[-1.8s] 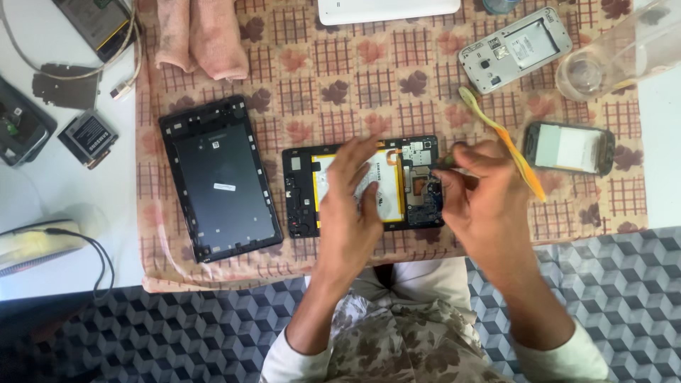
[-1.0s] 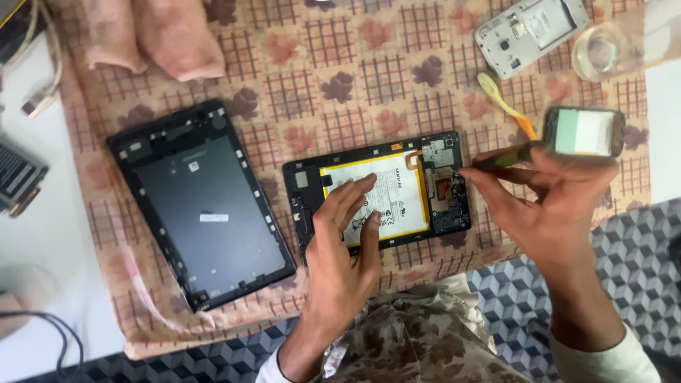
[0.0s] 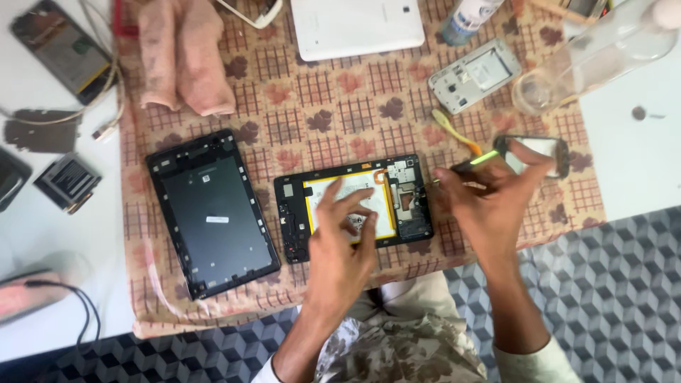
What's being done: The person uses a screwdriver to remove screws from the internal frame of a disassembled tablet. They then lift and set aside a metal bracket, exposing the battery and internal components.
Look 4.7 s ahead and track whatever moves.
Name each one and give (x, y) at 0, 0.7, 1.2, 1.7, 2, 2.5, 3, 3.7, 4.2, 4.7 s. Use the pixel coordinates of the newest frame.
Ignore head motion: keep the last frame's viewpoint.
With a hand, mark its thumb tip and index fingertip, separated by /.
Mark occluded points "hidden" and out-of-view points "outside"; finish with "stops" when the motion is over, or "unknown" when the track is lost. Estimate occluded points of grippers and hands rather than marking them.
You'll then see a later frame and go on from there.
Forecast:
black and green precision screwdriver: (475, 162) (584, 205) (524, 173) (505, 165) (505, 162) (470, 181) (461, 171) (457, 170) (481, 168) hidden
left hand: (372, 217)/(338, 182) (423, 216)/(443, 164) (432, 207)/(416, 162) (432, 204)/(406, 156) (428, 203)/(403, 155) (437, 198)/(410, 141) (431, 194)/(405, 137) (368, 214)/(335, 184) (370, 217)/(334, 189) (321, 254)/(292, 249)
right hand: (442, 171)/(505, 141) (576, 206)/(617, 176) (485, 177)/(521, 161) (469, 169)/(501, 155) (471, 167)/(513, 138) (448, 189)/(479, 153) (459, 190)/(477, 152) (457, 182)/(474, 157) (465, 174)/(508, 150) (658, 282)/outside

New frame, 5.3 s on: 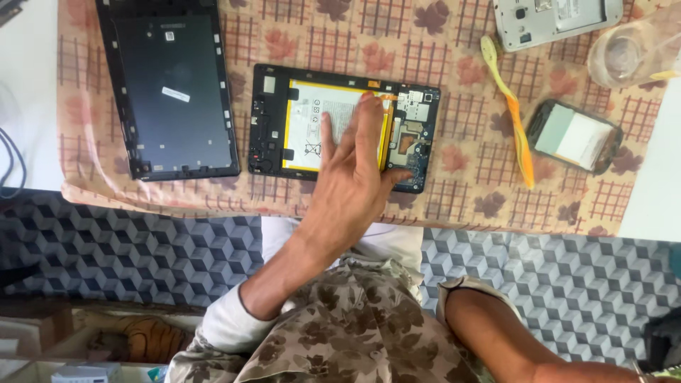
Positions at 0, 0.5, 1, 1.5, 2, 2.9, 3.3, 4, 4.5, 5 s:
black and green precision screwdriver: hidden hidden (637, 283) (540, 234) outside (386, 203) (424, 174) (464, 225) (494, 247) (550, 196)
opened tablet with exposed battery: (344, 128) (344, 128) (344, 128) (358, 130) (376, 114) (284, 8) (315, 52) (368, 74) (392, 93) (381, 106)
yellow and orange toothbrush: (513, 109) (513, 109) (513, 109) (513, 109) (513, 109) (364, 163) (408, 130) (444, 182) (460, 208) (530, 139)
left hand: (403, 172)/(368, 101) (411, 151)/(396, 92) (417, 148)/(395, 103) (382, 198)/(381, 90) (397, 163)/(404, 65) (224, 69)/outside (251, 120)/outside (387, 120)/outside (415, 142)/(427, 36) (416, 162)/(420, 72)
right hand: (656, 339)/(671, 377) (673, 301)/(634, 317) (604, 208)/(644, 215) (506, 187)/(534, 200) (641, 252)/(652, 266) (402, 208)/(393, 196) (439, 179)/(431, 153) (471, 225)/(471, 212) (490, 240)/(487, 254) (536, 184)/(541, 192)

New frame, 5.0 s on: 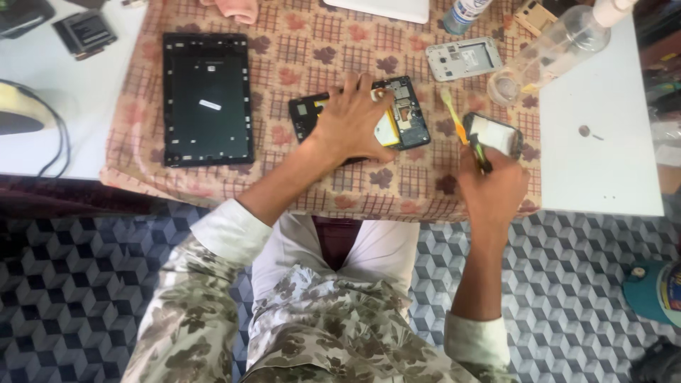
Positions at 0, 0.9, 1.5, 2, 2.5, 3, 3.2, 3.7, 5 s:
black and green precision screwdriver: (480, 155) (519, 151) (502, 116) (442, 89) (431, 88) (454, 97) (431, 104) (424, 105) (387, 141)
opened tablet with exposed battery: (360, 119) (359, 118) (377, 119) stops
yellow and orange toothbrush: (459, 126) (446, 92) stops
left hand: (389, 155)/(384, 94) (406, 145)/(371, 88) (304, 130)/(313, 104) (275, 169)/(292, 154) (336, 173)/(293, 102) (319, 157)/(270, 101) (288, 168)/(251, 137) (288, 175)/(269, 145) (305, 175)/(309, 116)
right hand: (469, 147)/(474, 156) (511, 137)/(495, 148) (477, 132)/(494, 101) (441, 113)/(450, 87) (440, 113)/(438, 95) (443, 113)/(476, 78) (423, 126)/(464, 100) (402, 110)/(446, 89) (373, 150)/(414, 118)

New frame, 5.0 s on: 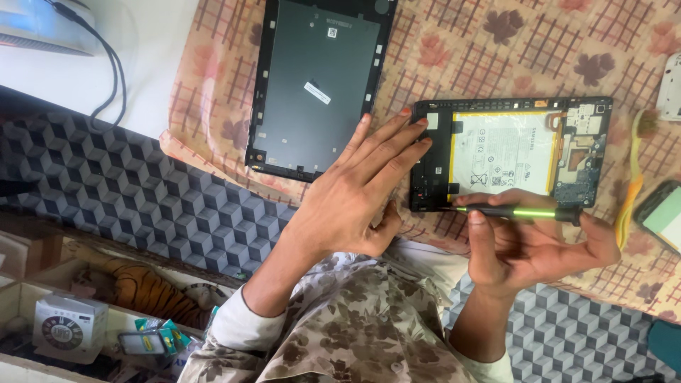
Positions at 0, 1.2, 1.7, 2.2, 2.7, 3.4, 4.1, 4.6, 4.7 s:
black and green precision screwdriver: (513, 213) (514, 226) (514, 210) (493, 211) (486, 206) (478, 207) (501, 207) (510, 201) (521, 204)
left hand: (384, 211)/(424, 139) (380, 212)/(424, 165) (374, 221)/(410, 173) (371, 206)/(410, 172) (382, 191)/(408, 167) (405, 198)/(410, 170) (422, 201)/(425, 158) (430, 221)/(430, 209) (428, 222)/(430, 211)
right hand: (484, 205)/(576, 215) (453, 215)/(458, 200) (469, 208)/(512, 179) (469, 209)/(530, 199) (460, 206)/(520, 194) (449, 215)/(517, 187) (467, 211)/(550, 197) (477, 209)/(558, 200) (492, 207)/(582, 201)

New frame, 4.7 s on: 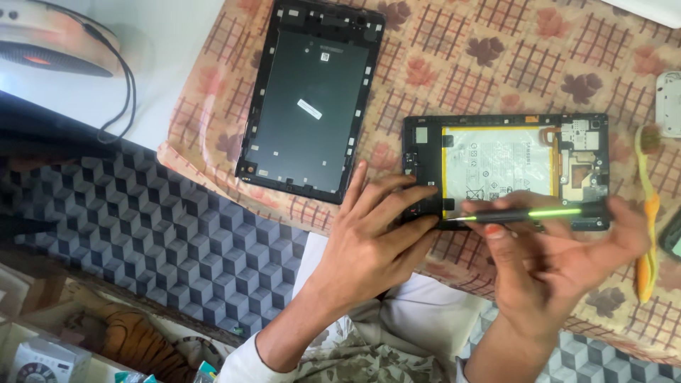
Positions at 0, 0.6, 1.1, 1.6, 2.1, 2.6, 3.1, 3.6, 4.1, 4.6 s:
black and green precision screwdriver: (530, 214) (579, 208) (582, 209) (577, 205) (522, 205) (509, 183) (492, 172) (483, 174) (456, 176) (443, 160)
left hand: (429, 237)/(431, 224) (461, 239)/(451, 207) (358, 155)/(369, 147) (345, 193)/(351, 189) (376, 220)/(360, 137) (377, 217)/(366, 137) (378, 213)/(367, 134) (377, 215)/(364, 136) (374, 214)/(365, 136) (379, 217)/(364, 138)
right hand: (498, 220)/(597, 206) (526, 221)/(660, 211) (535, 216)/(675, 204) (526, 215)/(662, 209) (485, 209)/(589, 195) (477, 193)/(571, 190) (467, 183)/(553, 174) (461, 182)/(541, 170) (436, 179)/(495, 168) (413, 173)/(475, 144)

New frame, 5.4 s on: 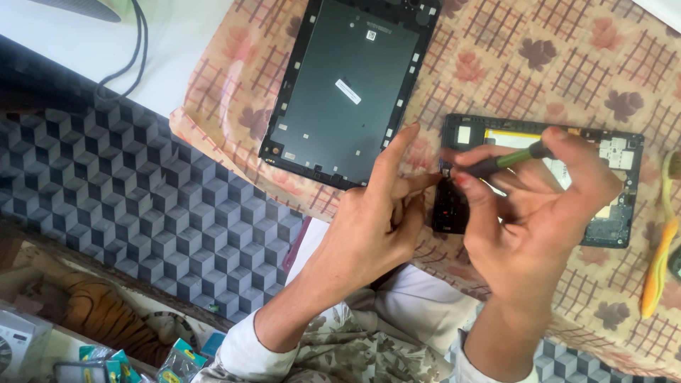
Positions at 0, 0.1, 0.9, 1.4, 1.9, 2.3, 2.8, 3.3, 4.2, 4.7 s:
black and green precision screwdriver: (503, 162) (510, 159) (504, 159) (511, 157) (523, 159) (557, 170) (568, 175) (561, 177) (537, 176) (508, 159)
left hand: (411, 210)/(404, 126) (413, 210)/(405, 126) (418, 208)/(405, 126) (410, 200)/(380, 111) (429, 201)/(376, 113) (441, 203)/(385, 107) (357, 126)/(295, 44) (422, 207)/(385, 133) (430, 202)/(397, 126) (430, 201)/(397, 128)
right hand: (467, 169)/(552, 140) (459, 177)/(551, 139) (464, 165)/(558, 121) (468, 171)/(563, 130) (471, 176)/(581, 138) (503, 173)/(631, 160) (515, 180)/(645, 173) (516, 176)/(635, 181) (494, 184)/(593, 172) (472, 167)/(558, 130)

